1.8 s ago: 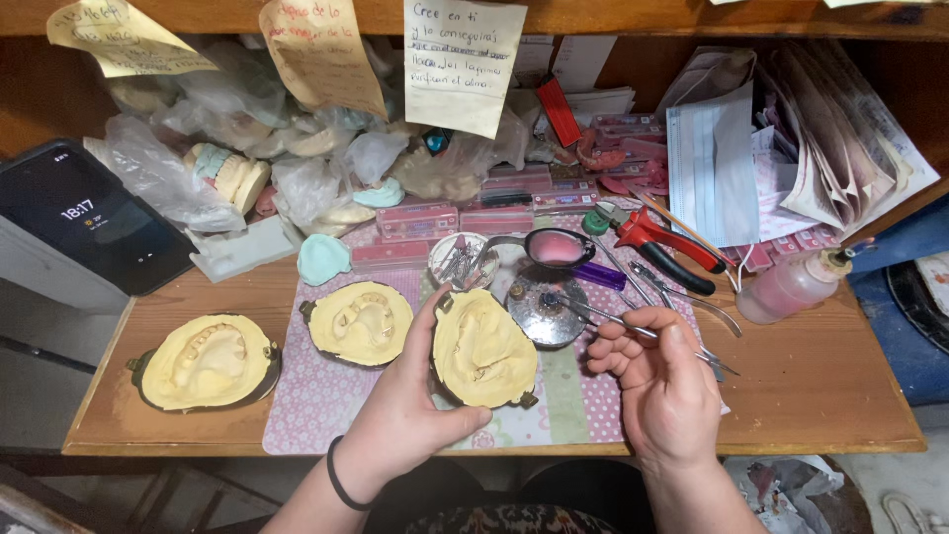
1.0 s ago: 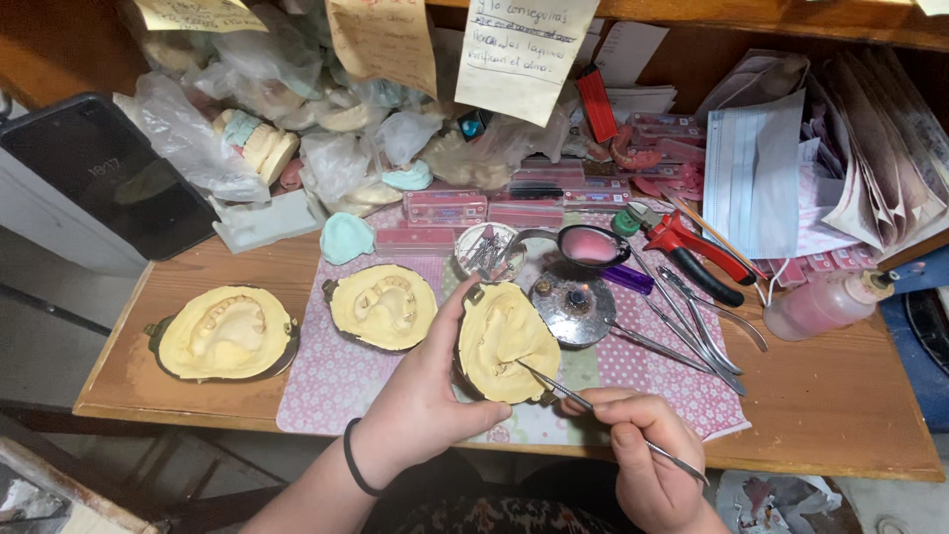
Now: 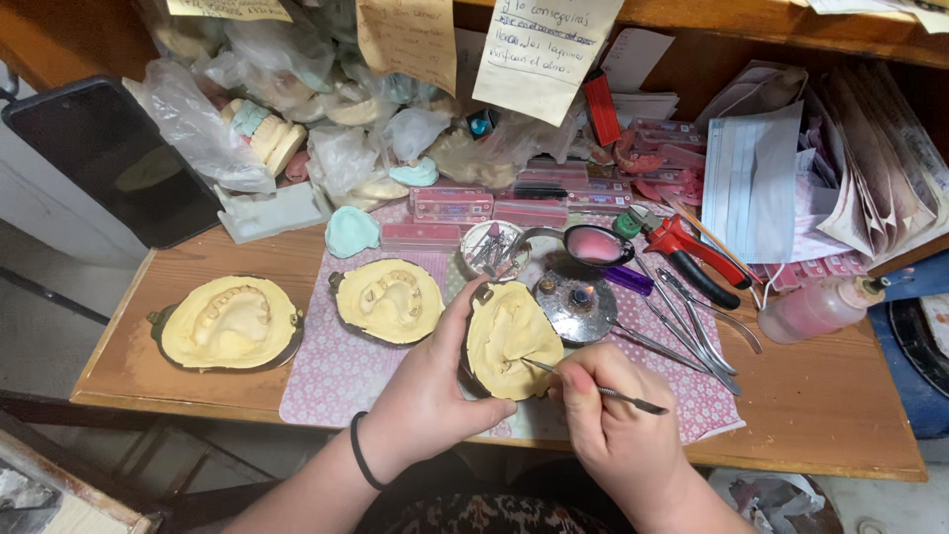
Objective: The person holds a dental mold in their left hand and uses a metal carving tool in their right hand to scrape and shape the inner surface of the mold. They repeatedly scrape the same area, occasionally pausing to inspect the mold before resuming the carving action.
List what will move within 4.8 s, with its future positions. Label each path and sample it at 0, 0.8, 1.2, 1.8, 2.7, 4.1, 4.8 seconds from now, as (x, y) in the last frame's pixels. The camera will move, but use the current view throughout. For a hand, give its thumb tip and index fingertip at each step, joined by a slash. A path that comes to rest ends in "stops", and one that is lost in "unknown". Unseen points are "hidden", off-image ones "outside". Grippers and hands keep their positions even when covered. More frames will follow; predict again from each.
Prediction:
thin metal carving tool: (593, 386) (589, 380) (605, 369) (625, 395) (622, 387) (608, 443) (619, 429)
right hand: (572, 371)/(563, 384) (570, 372)/(548, 372) (589, 360)/(567, 362) (620, 385)/(591, 377) (621, 382)/(592, 374) (603, 443)/(573, 416) (608, 422)/(577, 407)

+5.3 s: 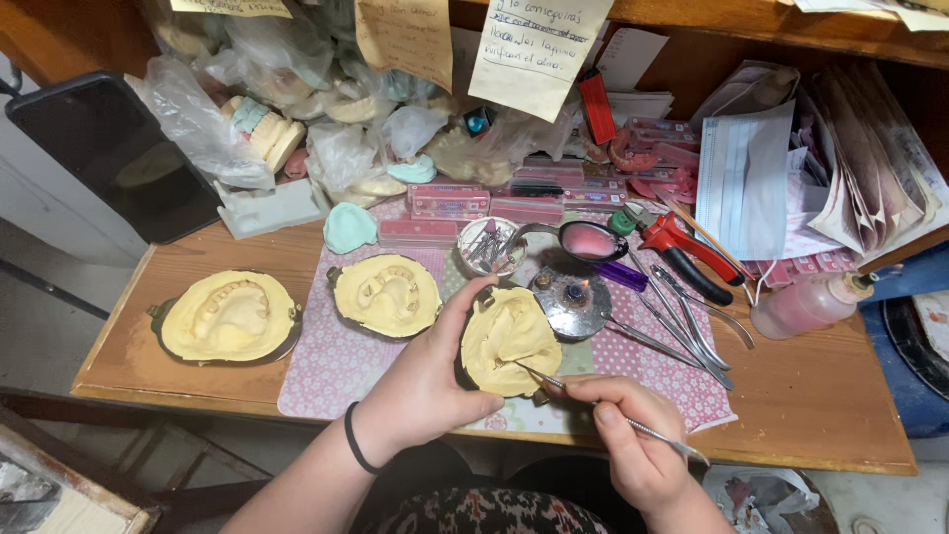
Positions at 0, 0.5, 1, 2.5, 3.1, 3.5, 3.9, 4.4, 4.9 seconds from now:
thin metal carving tool: (611, 411) (624, 399) (655, 408) (673, 328) stops
right hand: (602, 406)/(571, 394) (624, 397)/(592, 386) (653, 400)/(620, 400) (694, 323)/(661, 318) stops

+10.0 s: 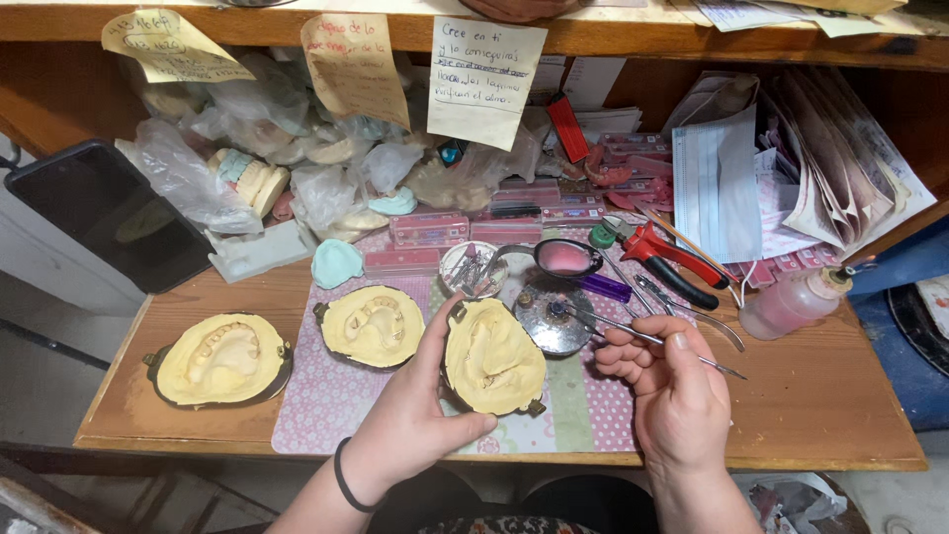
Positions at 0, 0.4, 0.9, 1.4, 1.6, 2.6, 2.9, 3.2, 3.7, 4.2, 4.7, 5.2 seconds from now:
thin metal carving tool: (652, 340) (652, 340) (652, 340) (652, 339) (654, 341) (654, 341) (655, 342) (604, 426) (591, 429) (554, 422) (545, 393) (555, 401)
right hand: (673, 335)/(639, 329) (673, 335)/(640, 331) (673, 336)/(641, 330) (672, 335)/(641, 330) (672, 334)/(639, 330) (671, 335)/(641, 329) (678, 337)/(641, 330) (625, 434)/(596, 419) (606, 431)/(579, 425) (545, 412)/(538, 423) (526, 383)/(533, 399) (542, 398)/(513, 402)

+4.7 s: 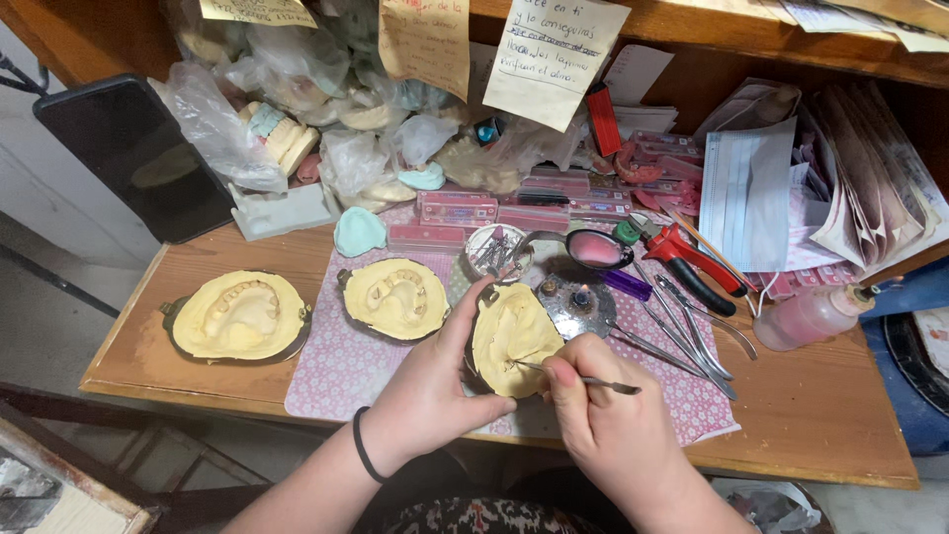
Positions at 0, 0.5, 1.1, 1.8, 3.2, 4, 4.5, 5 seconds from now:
yellow plaster dental mold in metal flask: (516, 341) (519, 342) (516, 341) (521, 345) (522, 354) (524, 359) stops
thin metal carving tool: (575, 378) (589, 386) (589, 361) (612, 382) (631, 387) (625, 388) (622, 391) (634, 393)
left hand: (510, 404)/(492, 279) (514, 405)/(496, 279) (511, 402)/(496, 278) (510, 404)/(504, 282) (501, 412)/(511, 292) (498, 414)/(512, 299) stops
right hand: (558, 366)/(560, 383) (577, 382)/(544, 384) (571, 350)/(567, 374) (614, 381)/(581, 369) (633, 382)/(599, 381) (620, 380)/(588, 381) (622, 384)/(589, 385) (635, 386)/(605, 392)

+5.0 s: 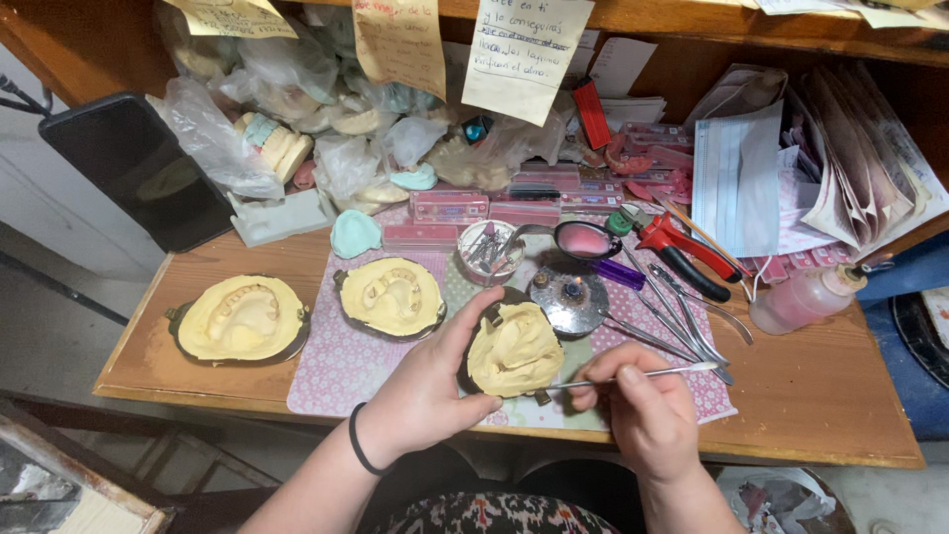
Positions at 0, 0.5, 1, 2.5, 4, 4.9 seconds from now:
yellow plaster dental mold in metal flask: (515, 350) (511, 341) (510, 339) (510, 332) stops
thin metal carving tool: (623, 377) (674, 313) stops
left hand: (489, 402)/(500, 291) (492, 395)/(486, 280) (501, 395)/(484, 279) (501, 391)/(482, 271) stops
right hand: (623, 370)/(595, 377) (672, 300)/(647, 295) (681, 308)/(655, 307) (687, 312)/(657, 308) stops

